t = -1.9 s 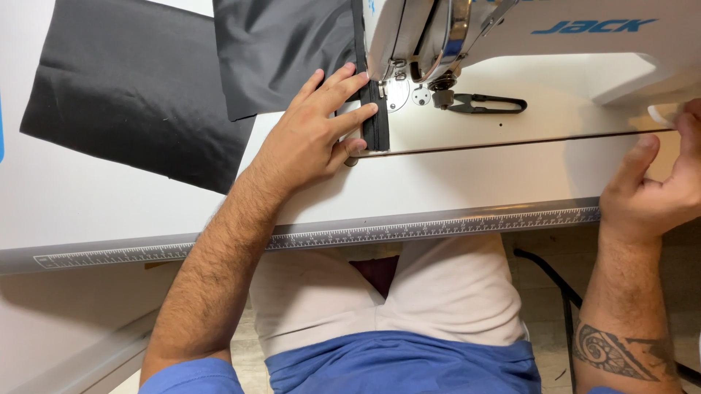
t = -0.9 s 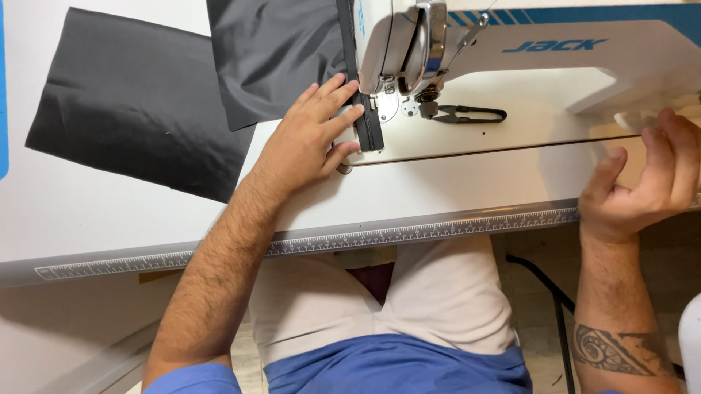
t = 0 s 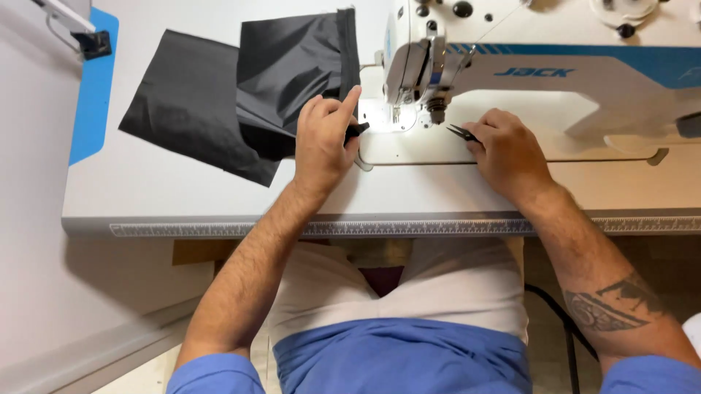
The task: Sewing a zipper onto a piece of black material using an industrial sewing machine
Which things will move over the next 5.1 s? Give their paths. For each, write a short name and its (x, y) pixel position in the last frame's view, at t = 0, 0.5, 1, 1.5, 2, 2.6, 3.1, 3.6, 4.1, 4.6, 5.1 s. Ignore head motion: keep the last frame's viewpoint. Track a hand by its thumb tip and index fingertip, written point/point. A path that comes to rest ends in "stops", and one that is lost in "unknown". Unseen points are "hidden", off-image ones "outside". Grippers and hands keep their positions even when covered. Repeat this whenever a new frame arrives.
black fabric panel with zipper and silver backing: (294, 79) (231, 153) (232, 159) (275, 185) (314, 224) (304, 231) (303, 221) stops
black thread snips: (469, 135) (361, 204) (348, 200) (370, 197) (391, 258) (368, 280) (399, 221) (383, 146) (380, 164) (363, 154) (475, 142)
loose yellowish thread: hidden (285, 103) (281, 104) hidden hidden hidden hidden (352, 152) (351, 143) (344, 143) (322, 125)
left hand: (351, 136)/(354, 86) (315, 186)/(318, 179) (323, 187)/(324, 184) (372, 262)/(363, 244) (332, 158)/(337, 142) (358, 108)/(360, 113) (341, 85)/(345, 87) (335, 135)/(364, 107) (360, 136)/(364, 104) (362, 134)/(362, 105) (301, 76)/(293, 61)
right hand: (471, 142)/(470, 130) (360, 182)/(341, 205) (342, 177)/(339, 207) (348, 202)/(358, 211) (370, 260)/(375, 269) (345, 282)/(365, 293) (372, 214)/(376, 215) (362, 146)/(363, 127) (365, 160)/(370, 162) (348, 151)/(357, 162) (458, 134)/(482, 142)

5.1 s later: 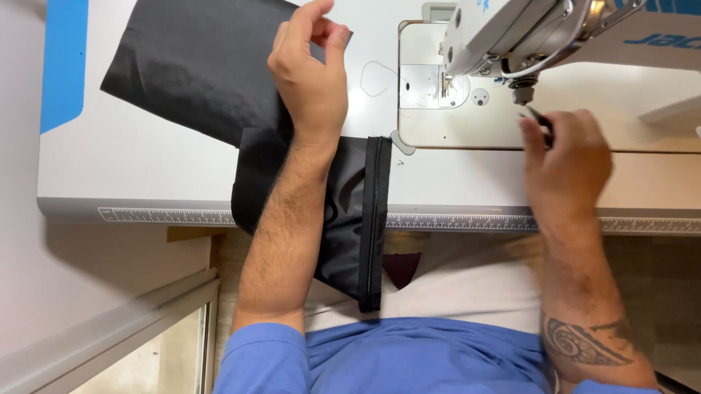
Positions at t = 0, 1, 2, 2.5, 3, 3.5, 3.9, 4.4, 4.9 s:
black fabric panel with zipper and silver backing: (337, 217) (312, 226) (410, 329) (375, 272) (374, 289) (386, 298) (387, 300) (392, 297) (376, 338)
plain black fabric panel: (214, 60) (214, 60) (214, 60) (235, 71) (271, 116) (268, 124) (260, 106) (296, 169) (303, 170)
black thread snips: (543, 125) (614, 131) stops
loose yellowish thread: (365, 97) (309, 48) (309, 48) (309, 48) (354, 133) (353, 145) (347, 131) hidden hidden
left hand: (339, 30)/(332, 8) (395, 311)/(351, 269) (363, 326)/(351, 323) (292, 170)/(263, 129) (279, 163)/(263, 161) (357, 344)/(372, 286) (274, 175)/(250, 166) (222, 147)/(237, 132) (195, 140)/(193, 143)
right hand: (522, 114)/(545, 125) (380, 239)/(383, 249) (403, 370)/(383, 309) (403, 285)/(408, 288) (419, 304)/(411, 300) (450, 296)/(439, 293) (433, 313)/(427, 308) (434, 314)/(429, 309) (418, 356)/(413, 342)

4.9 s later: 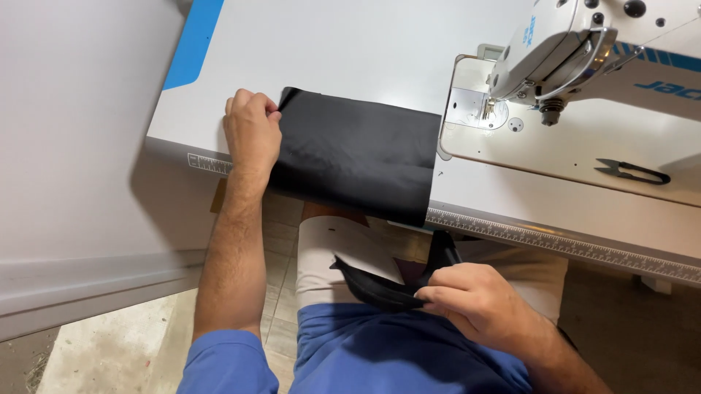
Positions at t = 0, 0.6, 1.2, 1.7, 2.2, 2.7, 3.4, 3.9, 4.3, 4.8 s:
black fabric panel with zipper and silver backing: (389, 293) (400, 200) (390, 204) (391, 195) (372, 148) (366, 146) (362, 148) (398, 180) (409, 171) (418, 169)
plain black fabric panel: (353, 155) (361, 193) (408, 214) (421, 210) (417, 186) (417, 175) (412, 184) (473, 207) (481, 203) (488, 204)
left hand: (274, 114)/(273, 116) (354, 196)/(365, 173) (385, 195)/(365, 142) (394, 154)/(388, 103) (442, 105)/(452, 85) (436, 110)/(446, 91) (436, 113)/(448, 91) (458, 134)/(469, 116) (437, 123)/(451, 102) (451, 114)/(451, 92)
right hand: (424, 305)/(421, 297) (438, 207)/(437, 207) (424, 222)/(432, 218) (413, 248)/(422, 253) (484, 162)/(495, 146) (437, 167)/(450, 152) (556, 132)/(557, 132) (454, 176)/(456, 156) (460, 176)/(453, 160) (468, 170)/(461, 154)

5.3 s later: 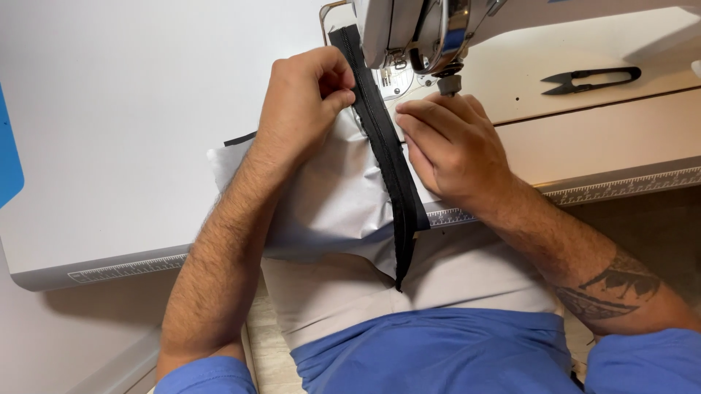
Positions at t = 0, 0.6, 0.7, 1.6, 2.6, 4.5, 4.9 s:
black fabric panel with zipper and silver backing: (326, 192) (313, 182) (314, 182) (314, 181) (312, 180) (323, 185) (320, 185)
plain black fabric panel: (421, 216) (395, 210) (395, 210) (397, 212) (395, 211) (256, 92) (254, 90)
left hand: (349, 99)/(350, 89) (362, 96)/(374, 86) (362, 94)/(373, 85) (365, 85)/(372, 75) (361, 81)/(364, 72) (382, 94)/(373, 80) (381, 93)/(373, 78)

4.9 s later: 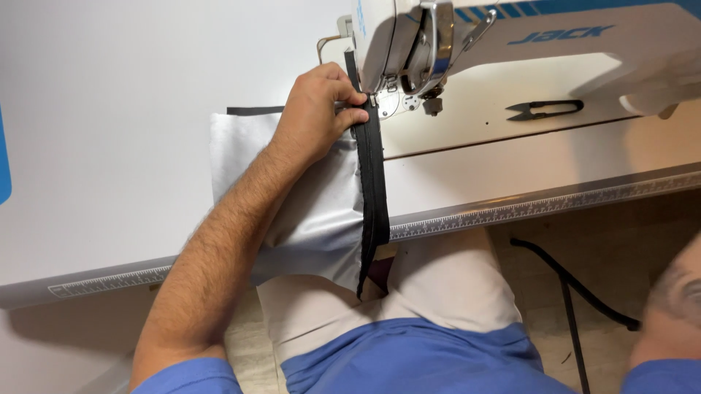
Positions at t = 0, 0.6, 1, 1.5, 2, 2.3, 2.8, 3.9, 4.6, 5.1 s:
black fabric panel with zipper and silver backing: (312, 199) (314, 202) (312, 201) (314, 201) (314, 201) (316, 201) (315, 201) (310, 195) (305, 187) (306, 181)
plain black fabric panel: (254, 111) (255, 115) (254, 113) (256, 115) (256, 114) (256, 115) (253, 114) (248, 117) (385, 232) (389, 231)
white reverse-stitch lever: (637, 104) (634, 108) (631, 107) (608, 111) (632, 104) (629, 106) stops
left hand: (369, 118)/(362, 105) (368, 118)/(363, 106) (368, 118)/(364, 104) (369, 121)/(365, 107) (369, 118)/(363, 105) (367, 115)/(365, 101) (365, 114)/(362, 102) (350, 104)/(352, 94) (342, 88)/(336, 80) (326, 88)/(318, 62)

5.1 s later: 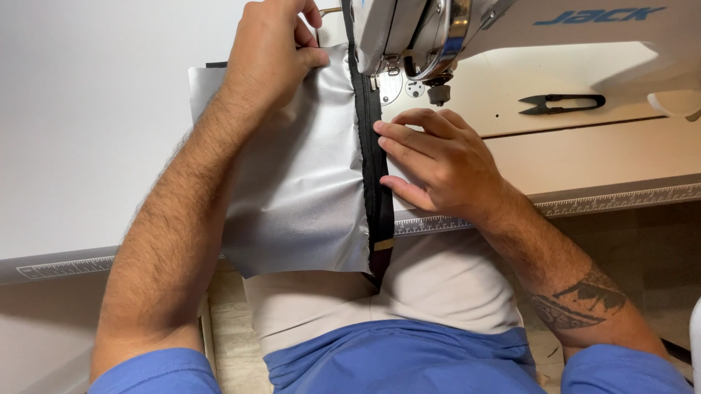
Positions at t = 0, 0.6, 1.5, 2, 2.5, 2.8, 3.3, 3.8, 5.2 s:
black fabric panel with zipper and silver backing: (298, 166) (298, 166) (299, 146) (291, 133) (290, 126) (289, 125) (288, 113) (289, 102) (272, 65)
plain black fabric panel: (386, 224) (390, 227) (382, 227) (379, 227) (365, 232) (365, 231) (364, 220) (361, 202) (232, 193)
left hand: (325, 63)/(316, 32) (319, 58)/(312, 33) (306, 42)/(292, 24) (304, 27)/(297, 27) (274, 26)/(269, 27) (277, 17)/(275, 22) unknown
right hand: (376, 175)/(382, 139) (378, 172)/(382, 134) (378, 170)/(385, 136) (376, 172)/(381, 129) (376, 174)/(383, 134) (375, 173)/(381, 137) (378, 172)/(382, 128) (381, 175)/(384, 128) (391, 175)/(393, 140)

